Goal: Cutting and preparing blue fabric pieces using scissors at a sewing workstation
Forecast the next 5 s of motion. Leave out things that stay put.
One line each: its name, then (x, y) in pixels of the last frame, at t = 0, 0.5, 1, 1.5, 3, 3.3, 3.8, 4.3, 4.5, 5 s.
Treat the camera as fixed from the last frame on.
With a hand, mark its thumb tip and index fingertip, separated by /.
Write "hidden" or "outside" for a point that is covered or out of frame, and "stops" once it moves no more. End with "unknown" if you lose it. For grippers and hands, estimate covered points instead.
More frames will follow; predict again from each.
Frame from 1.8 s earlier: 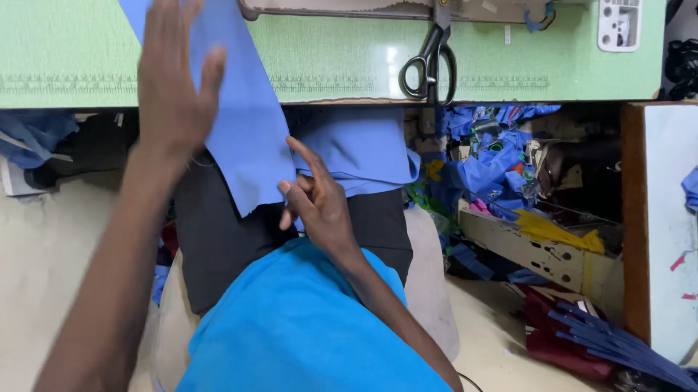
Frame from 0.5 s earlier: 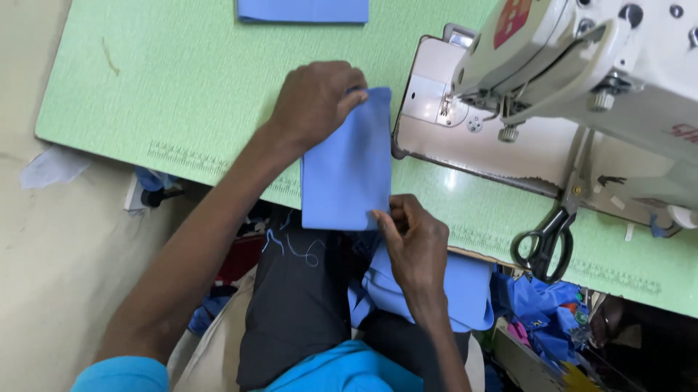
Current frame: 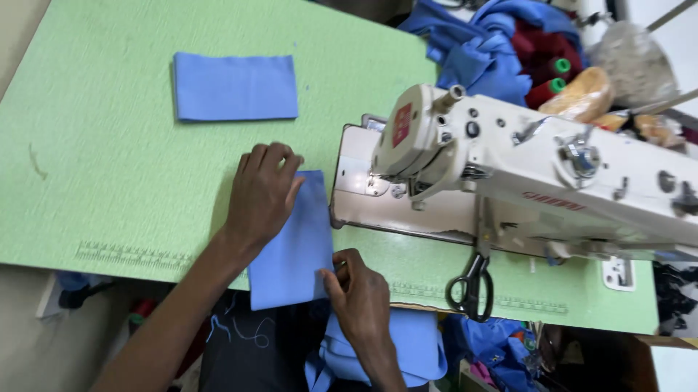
knotted blue fabric bundle: (480, 54) (480, 54) (480, 54) (480, 54) (485, 37) (485, 38) (483, 37) (465, 45) (465, 45) hidden
left hand: (300, 180)/(299, 163) (329, 213)/(326, 166) (329, 211)/(326, 164) (341, 175)/(331, 142) (360, 128)/(363, 122) (361, 128)/(362, 122) (360, 130)/(361, 125) (360, 132)/(364, 120) (352, 119)/(357, 115) (255, 209)/(261, 195)
right hand: (322, 271)/(335, 263) (302, 315)/(314, 266) (410, 274)/(411, 261) (445, 184)/(438, 181) (441, 71)/(438, 69) (480, 51)/(474, 49) (475, 47)/(464, 47) (424, 55)/(410, 61) (436, 89)/(427, 90) (362, 304)/(356, 298)

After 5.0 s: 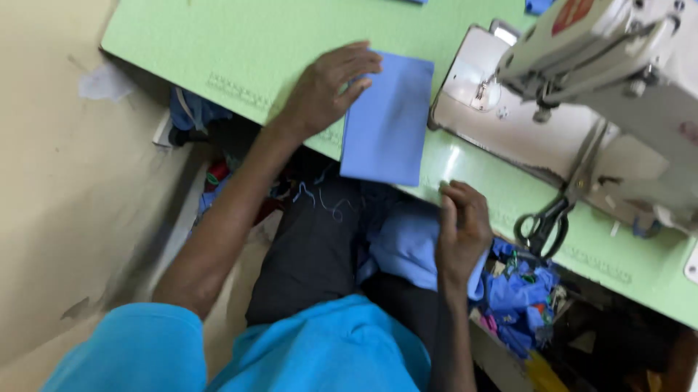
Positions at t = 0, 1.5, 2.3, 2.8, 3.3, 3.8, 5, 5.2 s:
black-handled scissors: (567, 196) (567, 196) (567, 196) (567, 196) (567, 196) (578, 198) (381, 239) (380, 236)
blue fabric piece: (387, 118) (395, 113) (385, 120) (389, 117) (392, 120) (435, 143) (419, 146) (417, 144)
left hand: (370, 83)/(382, 68) (334, 124)/(348, 109) (318, 117)/(334, 111) (317, 119)/(333, 109) (323, 114)/(327, 114) (374, 159)/(380, 163) (349, 177)/(352, 176) (369, 177)/(373, 177)
right hand: (450, 197)/(444, 192) (451, 182)/(437, 168) (445, 178)/(425, 167) (438, 173)/(424, 167) (444, 183)/(427, 168) (539, 221)/(563, 223) (370, 291)/(367, 297) (371, 289)/(367, 295)

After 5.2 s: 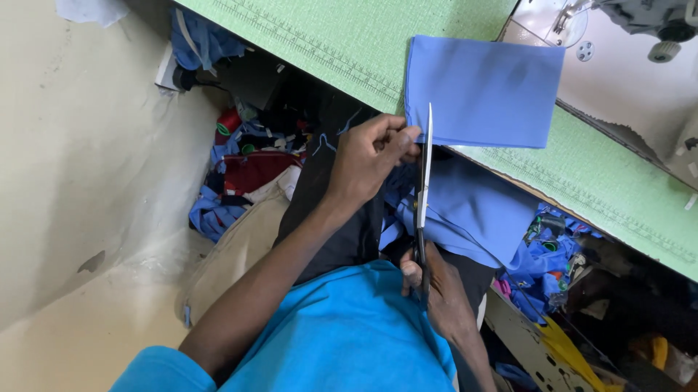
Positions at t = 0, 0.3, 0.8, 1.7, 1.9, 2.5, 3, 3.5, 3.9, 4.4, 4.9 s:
black-handled scissors: (422, 205) (422, 190) (424, 158) (469, 189) (484, 207) (445, 218) (441, 191) (450, 188) (441, 178) (440, 153) (445, 149)
blue fabric piece: (482, 93) (480, 90) (478, 88) (484, 101) (493, 103) (429, 46) (424, 62) (428, 65) (420, 84) (410, 97) (410, 100)
left hand: (415, 133)/(415, 134) (417, 124)/(413, 140) (414, 129)/(413, 131) (436, 156)/(410, 173) (488, 115)/(527, 65) (443, 78)/(436, 8) (437, 104)/(429, 36) (446, 57)/(438, 1) (443, 57)/outside (436, 79)/(442, 19) (436, 88)/(444, 24)
right hand: (408, 264)/(399, 267) (404, 250)/(402, 258) (410, 207)/(407, 226) (443, 255)/(439, 264) (467, 263)/(444, 269) (440, 272)/(413, 282) (416, 245)/(412, 245) (434, 240)/(420, 255) (414, 225)/(423, 249) (412, 203)/(424, 231) (418, 191)/(423, 218)

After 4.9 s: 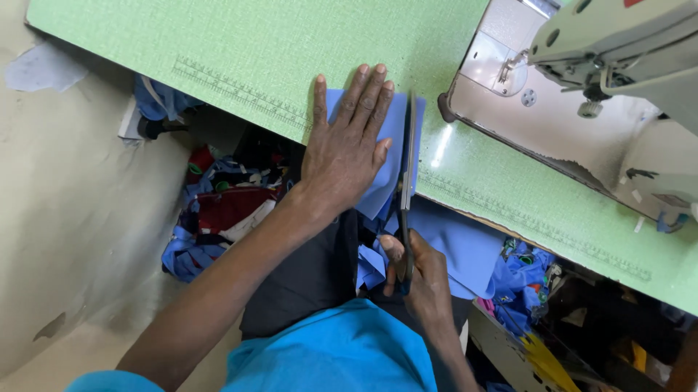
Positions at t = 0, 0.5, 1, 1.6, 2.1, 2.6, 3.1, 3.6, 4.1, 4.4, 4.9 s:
black-handled scissors: (406, 196) (421, 234) (445, 198) (594, 186) (600, 182) stops
blue fabric piece: (369, 150) (368, 145) (378, 150) (390, 71) (386, 62) outside outside hidden hidden hidden hidden
blue fabric piece: (456, 246) (456, 246) (456, 246) (456, 246) (456, 246) (456, 246) (456, 246) (456, 246) (453, 248) (477, 265) (459, 255)
left hand: (392, 137)/(393, 81) (402, 103)/(401, 99) (408, 118)/(402, 56) (395, 47)/(403, 27) (376, 113)/(375, 103) outside outside (296, 60)/(290, 66) (414, 237)/(418, 227) (446, 275)/(455, 254) (457, 269)/(473, 264)
right hand: (384, 238)/(391, 262) (397, 295)/(398, 296) (435, 258)/(476, 256) (547, 226)/(577, 223) (387, 138)/(398, 103) outside outside (475, 248)/(469, 243) (477, 291)/(480, 287) (504, 295)/(507, 296) (490, 309)/(499, 288)

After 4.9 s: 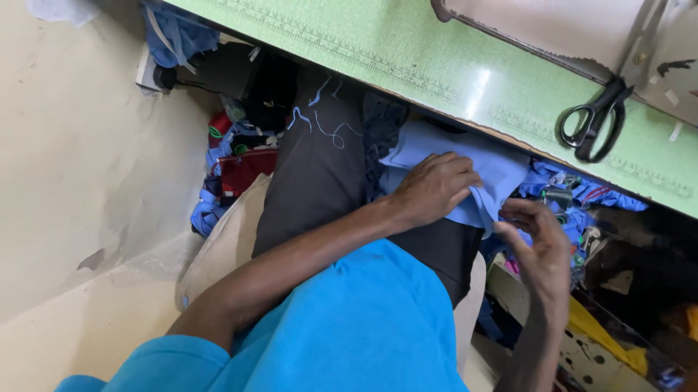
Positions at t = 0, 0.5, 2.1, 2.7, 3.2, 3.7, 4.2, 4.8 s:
blue fabric piece: (464, 174) (477, 181) (392, 41) (382, 45) outside outside outside outside
left hand: (464, 194)/(480, 185) (424, 182)/(441, 165) (403, 148)/(412, 47) (392, 166)/(393, 156) outside outside (431, 19)/outside outside
right hand: (495, 224)/(506, 205) (520, 231)/(522, 233) (400, 188)/(415, 154) (427, 122)/(428, 75) (408, 76)/(419, 99) (403, 70)/(417, 98) (354, 103)/(397, 41) (383, 107)/(395, 59)

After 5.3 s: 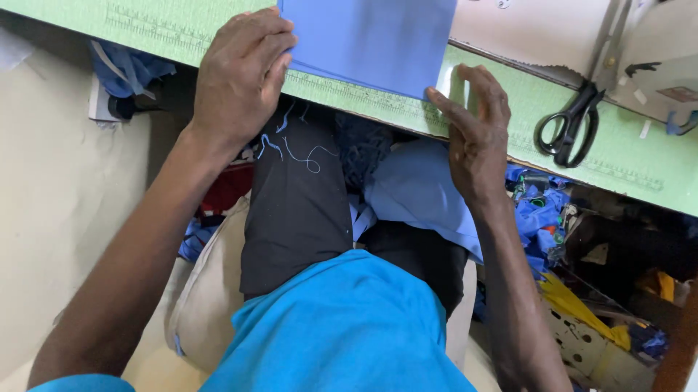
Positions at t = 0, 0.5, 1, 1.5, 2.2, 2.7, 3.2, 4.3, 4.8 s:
black-handled scissors: (594, 87) (594, 87) (594, 87) (594, 87) (574, 98) (402, 231) (390, 196) (389, 162) (381, 137)
blue fabric piece: (369, 38) (338, 47) (343, 41) (344, 34) (428, 65) (425, 69) (419, 70) (411, 66) (417, 69)
left hand: (287, 51)/(293, 31) (257, 54)/(260, 41) (246, 44)/(259, 30) (265, 64)/(261, 50) (366, 102)/(369, 107) (370, 113)/(367, 114) (361, 125)/(363, 139) (361, 119)/(347, 140) (361, 137)/(359, 147)
right hand: (453, 106)/(430, 93) (434, 102)/(404, 94) (433, 101)/(403, 99) (426, 101)/(402, 101) (541, 149)/(552, 150) (408, 277)/(384, 288) (381, 256)/(379, 259) (378, 213)/(388, 228) (372, 186)/(382, 210)

